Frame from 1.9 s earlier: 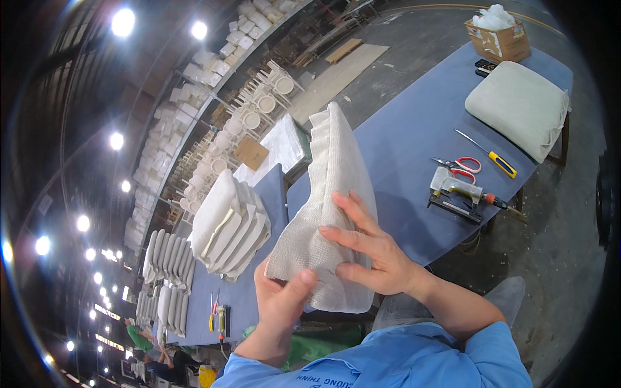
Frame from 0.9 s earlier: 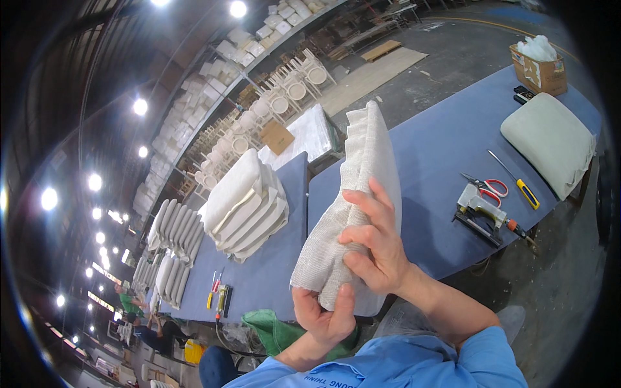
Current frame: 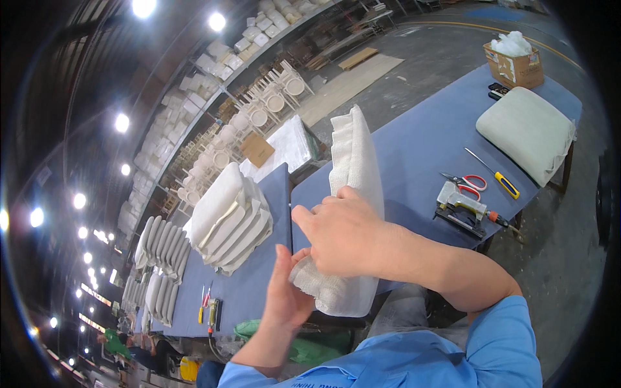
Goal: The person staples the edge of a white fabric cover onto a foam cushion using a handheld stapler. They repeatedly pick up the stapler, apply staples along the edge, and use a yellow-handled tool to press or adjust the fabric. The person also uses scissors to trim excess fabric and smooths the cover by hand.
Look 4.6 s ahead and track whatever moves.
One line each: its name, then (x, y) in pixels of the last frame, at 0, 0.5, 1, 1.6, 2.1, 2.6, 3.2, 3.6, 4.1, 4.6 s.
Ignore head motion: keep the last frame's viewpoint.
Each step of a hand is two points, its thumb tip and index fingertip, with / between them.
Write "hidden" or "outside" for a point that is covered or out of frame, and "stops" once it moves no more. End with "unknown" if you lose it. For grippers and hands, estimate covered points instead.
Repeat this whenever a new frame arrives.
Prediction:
white fabric-covered cushion: (355, 184) (368, 186) (373, 213) (373, 213) (389, 204) (385, 235) (386, 232) (385, 231) (387, 232) (391, 227)
pneumatic staple gun: (462, 208) (462, 208) (462, 208) (462, 208) (462, 208) (462, 208) (462, 208) (453, 204) (466, 190) (466, 190)
left hand: (280, 247)/(322, 243) (326, 254)/(343, 259) (330, 247)/(351, 245) (342, 264)/(359, 268) (396, 273)/(400, 279) (409, 283)/(394, 295) (409, 269)/(393, 280) (411, 274)/(394, 286) (410, 278)/(392, 291) (424, 269)/(401, 281)
right hand: (315, 248)/(313, 224) (328, 244)/(317, 207) (412, 186)/(406, 164) (384, 266)/(389, 193) (391, 234)/(378, 233) (414, 251)/(395, 254) (419, 252)/(407, 257) (459, 205)/(459, 195) (456, 219)/(455, 212) (416, 280)/(410, 277)

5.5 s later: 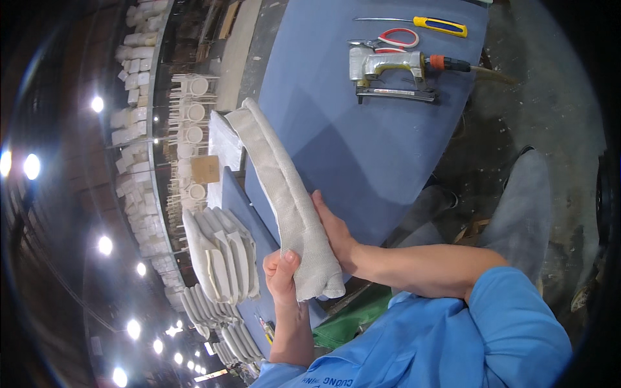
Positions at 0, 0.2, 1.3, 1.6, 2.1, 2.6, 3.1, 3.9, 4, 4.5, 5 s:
white fabric-covered cushion: (289, 202) (299, 196) (324, 185) (323, 185) (325, 185) (326, 184) (331, 196) (335, 201) stops
pneumatic staple gun: (390, 72) (390, 72) (390, 72) (390, 72) (385, 75) (390, 85) (444, 205) (438, 236) (438, 236) (434, 240) (426, 241)
left hand: (286, 252)/(300, 259) (310, 245)/(320, 259) (387, 210)/(388, 230) (390, 214)/(386, 237) (397, 216)/(385, 241) (397, 216)/(388, 240) (401, 236)/(394, 257) (401, 243)/(393, 261) stops
right hand: (314, 190)/(294, 199) (339, 180)/(311, 194) (398, 238)/(403, 201) (406, 248)/(403, 215) (396, 68)/(388, 56) (399, 117)/(376, 81) (447, 227)/(416, 191) (445, 251)/(413, 220) (445, 251)/(413, 220) (439, 256)/(410, 222) (432, 254)/(404, 222)

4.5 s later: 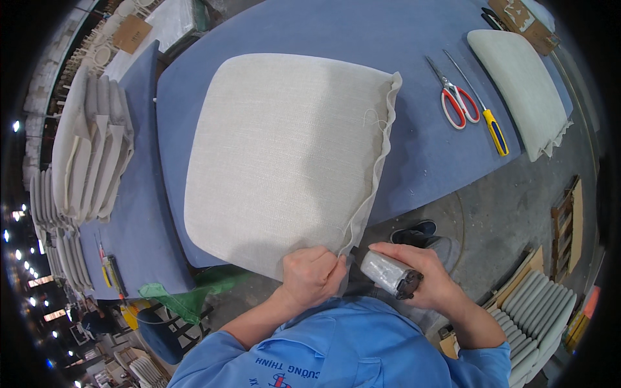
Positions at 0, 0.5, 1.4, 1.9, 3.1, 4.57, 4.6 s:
pneumatic staple gun: (387, 274) (383, 272) (388, 278) (382, 276) (378, 284) (410, 273) (409, 273)
left hand: (344, 258)/(329, 272) (344, 257)/(329, 270) (341, 256)/(326, 268) (343, 256)/(327, 267) (338, 256)/(317, 265) stops
right hand: (382, 288)/(373, 245) (381, 285)/(369, 244) (388, 291)/(371, 251) (380, 290)/(367, 248) (376, 300)/(362, 257) (397, 287)/(396, 248) (396, 287)/(394, 248)

